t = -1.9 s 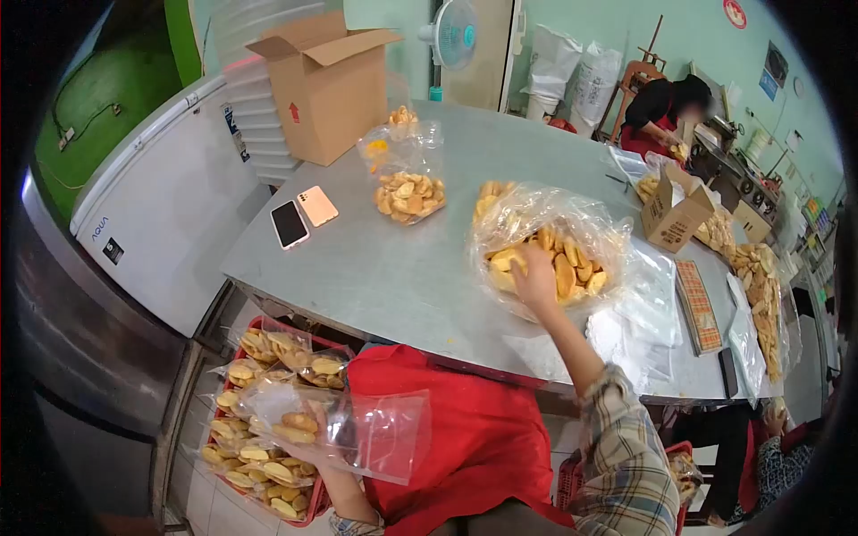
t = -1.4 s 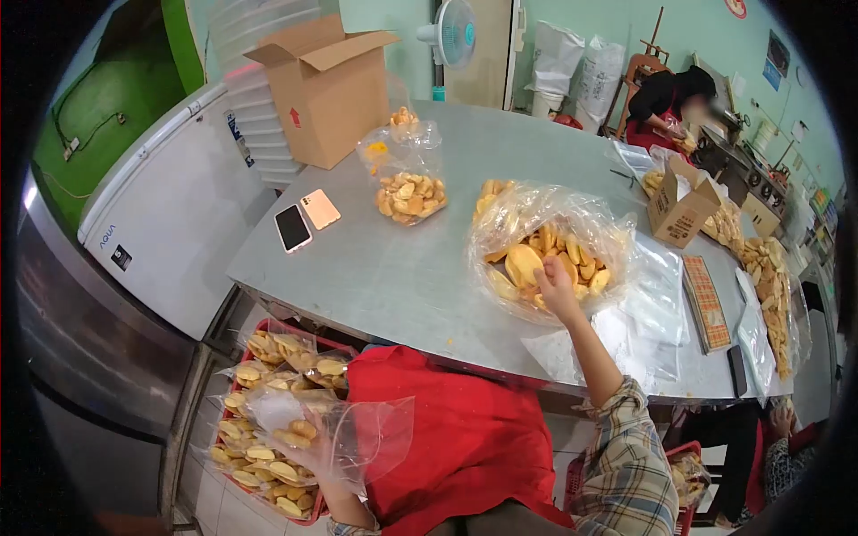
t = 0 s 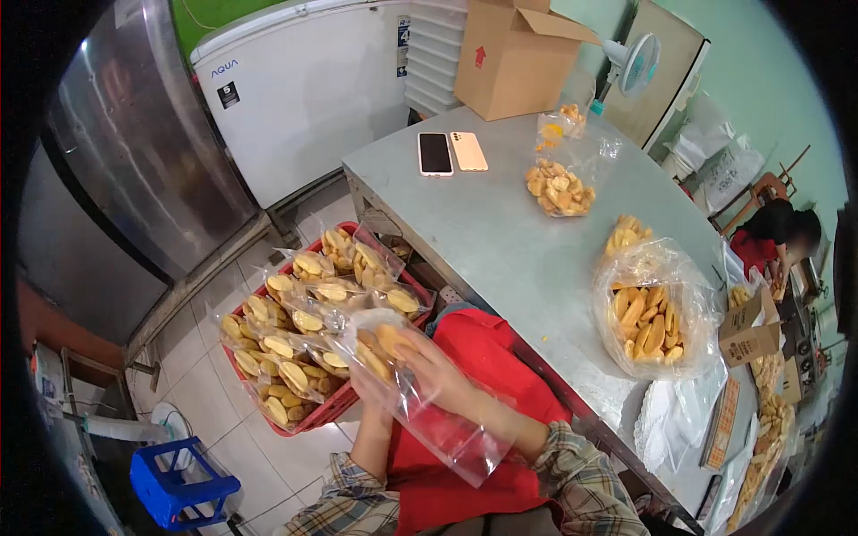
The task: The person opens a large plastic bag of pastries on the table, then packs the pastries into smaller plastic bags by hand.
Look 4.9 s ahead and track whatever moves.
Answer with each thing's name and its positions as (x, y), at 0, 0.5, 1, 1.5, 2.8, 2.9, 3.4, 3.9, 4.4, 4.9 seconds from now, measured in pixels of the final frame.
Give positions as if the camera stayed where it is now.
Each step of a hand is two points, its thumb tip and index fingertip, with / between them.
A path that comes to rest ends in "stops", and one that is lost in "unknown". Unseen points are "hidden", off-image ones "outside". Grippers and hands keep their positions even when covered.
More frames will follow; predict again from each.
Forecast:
small clear plastic bag with doily: (418, 395) (406, 390) (406, 392) (429, 387) (422, 382) (421, 382) (440, 387) (457, 388) (460, 397) (418, 367)
oblong golden pastry: hidden hidden hidden (646, 304) (403, 343) (394, 342) (406, 344) (422, 346) (409, 361) hidden
left hand: (347, 356)/(362, 335) (326, 355)/(344, 332) (327, 358)/(316, 338) (389, 357)/(359, 330) (341, 346)/(365, 321) (342, 348)/(362, 323) (363, 348)/(382, 327) (395, 344)/(374, 318) (413, 357)/(383, 325) (353, 341)/(330, 325)
right hand: (411, 365)/(400, 343) (443, 424)/(433, 404) (608, 289)/(603, 280) (639, 311)/(644, 296) (414, 357)/(409, 327) (408, 356)/(403, 329) (420, 356)/(417, 333) (428, 362)/(441, 317) (426, 388)/(438, 329) (530, 404)/(524, 393)

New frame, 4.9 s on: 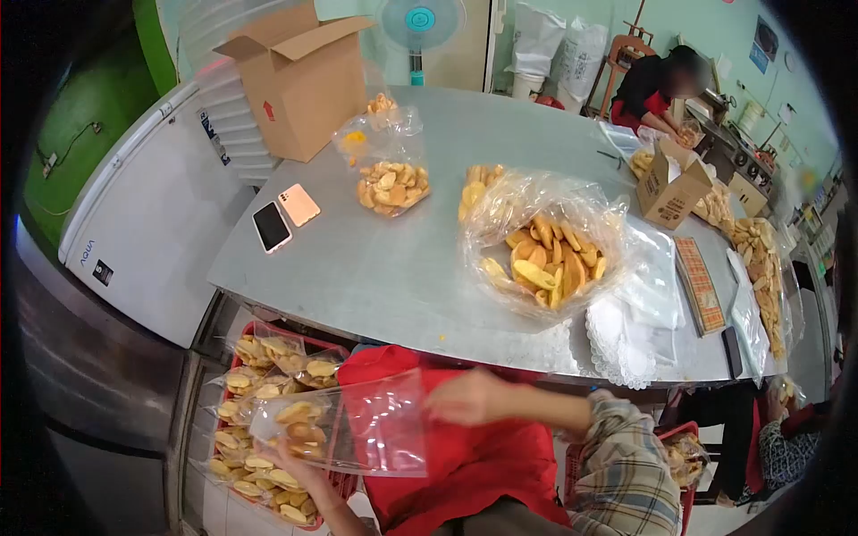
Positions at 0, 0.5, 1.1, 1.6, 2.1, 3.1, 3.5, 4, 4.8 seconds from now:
small clear plastic bag with doily: (346, 426) (372, 437) (364, 442) (352, 429) (367, 447) (390, 442) (349, 437) (363, 445) (367, 432)
oblong yellow pastry: hidden hidden (532, 252) (522, 267) (345, 442) (344, 416) (305, 422) (320, 422) (320, 416)
oval golden pastry: hidden hidden hidden hidden hidden hidden (539, 232) (526, 241) (420, 427)
left hand: (278, 437)/(258, 432) (294, 437)/(271, 426) (293, 439)/(278, 426) (290, 441)/(277, 436) (301, 446)/(269, 436) (321, 433)/(293, 422) (282, 447)/(264, 440) (287, 445)/(271, 434) (292, 439)/(282, 432)
right hand: (441, 416)/(429, 411) (514, 238)/(513, 233) (541, 249)/(520, 240) (524, 291)/(520, 273) (364, 444)/(347, 435) (366, 458)/(345, 436) (546, 236)/(540, 218) (529, 254)/(524, 231) (448, 423)/(420, 424)

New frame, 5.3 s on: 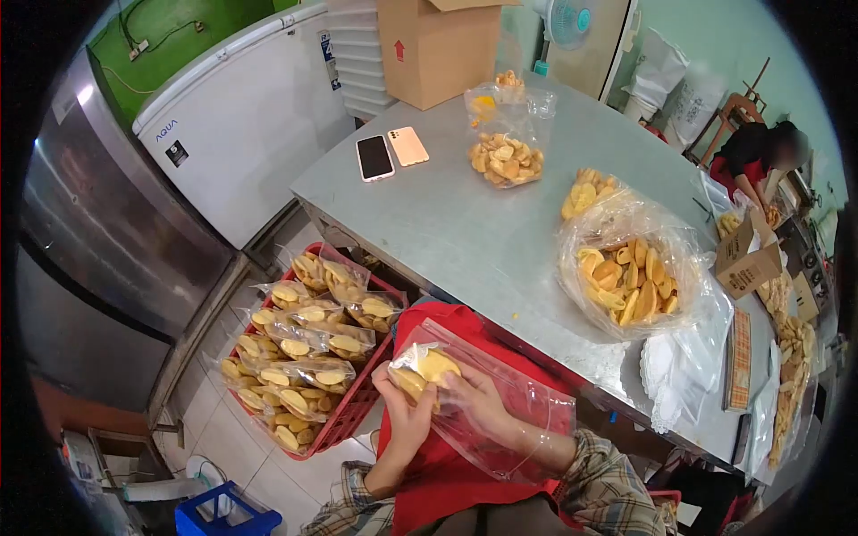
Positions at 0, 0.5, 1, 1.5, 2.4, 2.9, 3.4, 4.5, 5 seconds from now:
small clear plastic bag with doily: (476, 399) (510, 402) (500, 386) (434, 382) (432, 368) (478, 394) (529, 418) (547, 427) (545, 426)
oval golden pastry: (438, 366) (466, 385) hidden hidden hidden hidden hidden hidden hidden
oval golden pastry: hidden hidden hidden hidden (535, 379) (443, 379) (489, 402) (512, 422) (507, 422)
left hand: (429, 386)/(392, 364) (458, 384)/(430, 353) (442, 372)/(412, 348) (354, 365)/(330, 349) (354, 355)/(331, 348) (423, 383)/(390, 364) (482, 396)/(462, 368) (520, 410)/(499, 390) (517, 411)/(494, 392)
right hand: (446, 377)/(436, 360) (488, 391)/(471, 370) (504, 437)/(490, 415) (608, 245)/(615, 239) (561, 389)/(547, 384) (459, 390)/(448, 361) (513, 411)/(523, 364) (537, 421)/(540, 404) (534, 425)/(541, 415)

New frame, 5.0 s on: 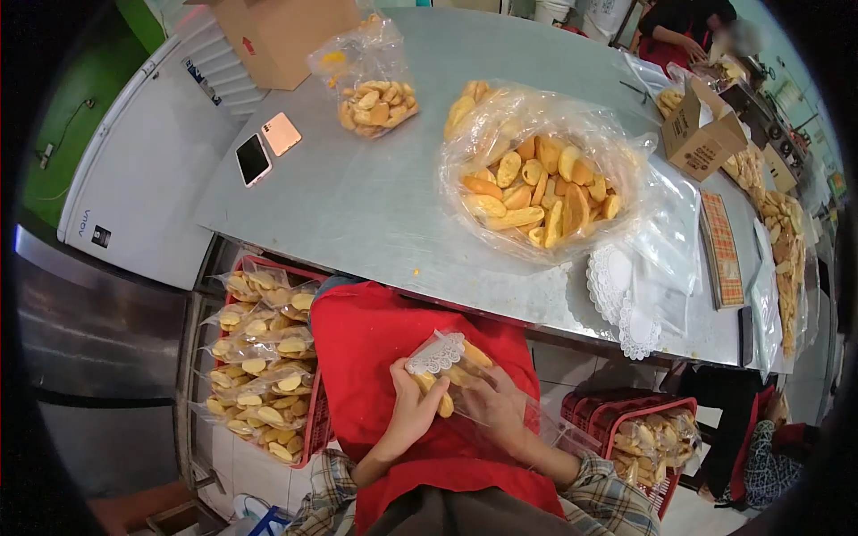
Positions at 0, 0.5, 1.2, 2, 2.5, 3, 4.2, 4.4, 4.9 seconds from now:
small clear plastic bag with doily: (480, 389) (475, 384) (473, 378) (468, 374) (473, 378) (472, 380) (365, 418) (325, 421) (390, 429)
left hand: (441, 380)/(416, 363) (440, 378)/(413, 359) (425, 373)/(400, 346) (443, 375)/(407, 349) (445, 373)/(409, 350) (444, 379)/(408, 353) (340, 442)/(300, 379) (313, 460)/(275, 427) (356, 461)/(351, 410)
right hand: (466, 391)/(469, 379) (470, 383)/(467, 367) (477, 376)/(463, 339) (451, 389)/(453, 349) (463, 396)/(468, 368) (460, 380)/(455, 354) (370, 435)/(350, 373) (329, 446)/(306, 384) (370, 418)/(352, 394)

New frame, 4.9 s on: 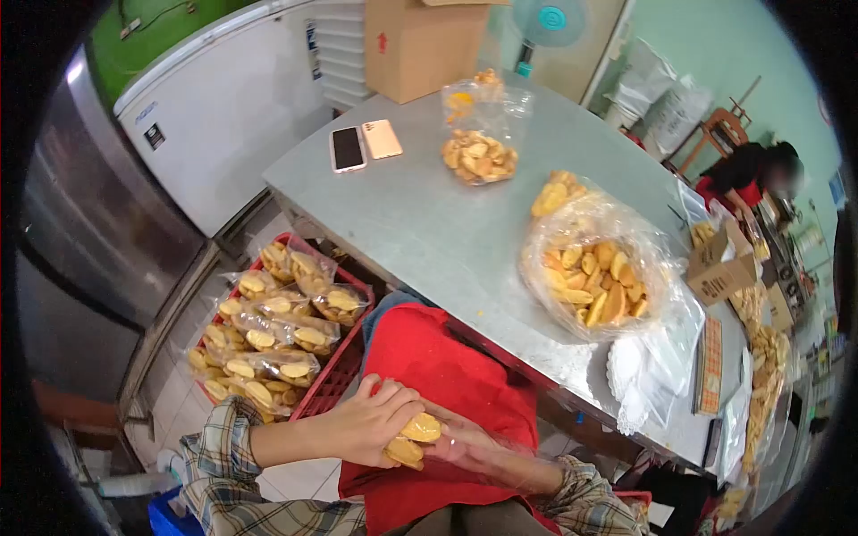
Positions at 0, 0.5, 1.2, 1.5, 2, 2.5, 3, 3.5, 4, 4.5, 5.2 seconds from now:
small clear plastic bag with doily: (449, 435) (472, 431) (405, 386) (405, 385) (411, 374) (425, 387) (484, 406) (484, 396) (454, 412) (450, 407) (495, 424)
long yellow pastry: hidden hidden hidden (603, 268) (594, 284) (482, 386) (450, 366) (466, 362) (435, 391) (422, 390) (494, 414)
left hand: (400, 460)/(421, 410) (402, 461)/(406, 394) (355, 450)/(325, 391) (355, 446)/(323, 388) (355, 434)/(329, 373) (361, 417)/(361, 354) (416, 418)/(442, 395) (434, 385)/(415, 350) (412, 429)/(406, 378) (396, 410)/(383, 374) (439, 441)/(439, 394)
right hand: (438, 421)/(411, 398) (499, 439)/(464, 430) (612, 279)/(621, 253) (604, 270)/(606, 251) (594, 292)/(599, 279) (488, 392)/(482, 379) (466, 402)/(441, 384) (464, 405)/(464, 365) (444, 448)/(421, 396) (428, 442)/(407, 402) (486, 453)/(467, 395)

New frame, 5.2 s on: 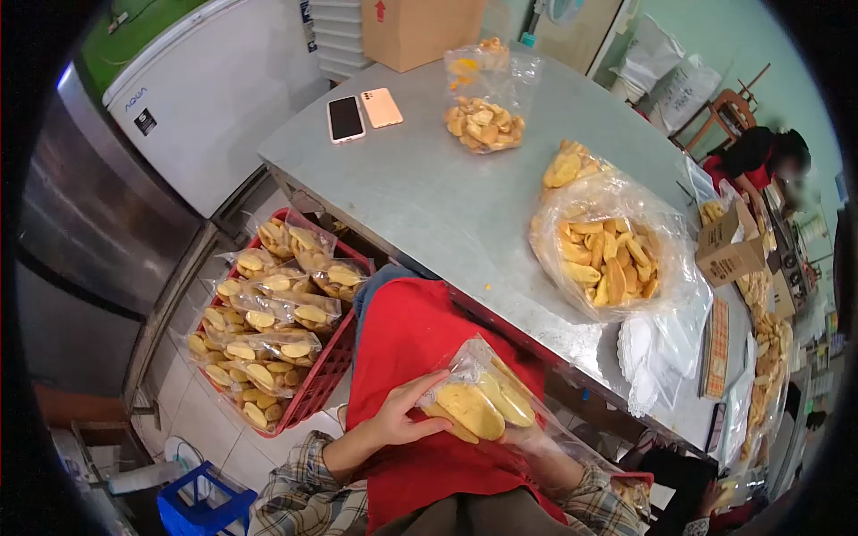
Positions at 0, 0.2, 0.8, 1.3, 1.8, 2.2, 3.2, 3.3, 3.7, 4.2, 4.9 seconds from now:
long yellow pastry: (505, 398) (514, 380) (512, 376) (489, 362) (481, 368) (478, 375) (512, 381) (511, 383) (493, 379) (472, 389) (482, 398)
left hand: (447, 427)/(447, 376) (471, 408)/(472, 361) (474, 411)/(479, 353) (472, 383)/(443, 341) (464, 384)/(439, 350) (472, 388)/(449, 339) unknown
right hand: (498, 441)/(477, 377) (500, 443)/(488, 384) (509, 428)/(486, 370) (471, 413)/(470, 366) (492, 394)/(477, 362) (497, 382)/(487, 357) (517, 386)/(498, 380) (513, 388)/(495, 382) (509, 389)/(506, 366) (495, 410)/(502, 353) (499, 397)/(490, 365)

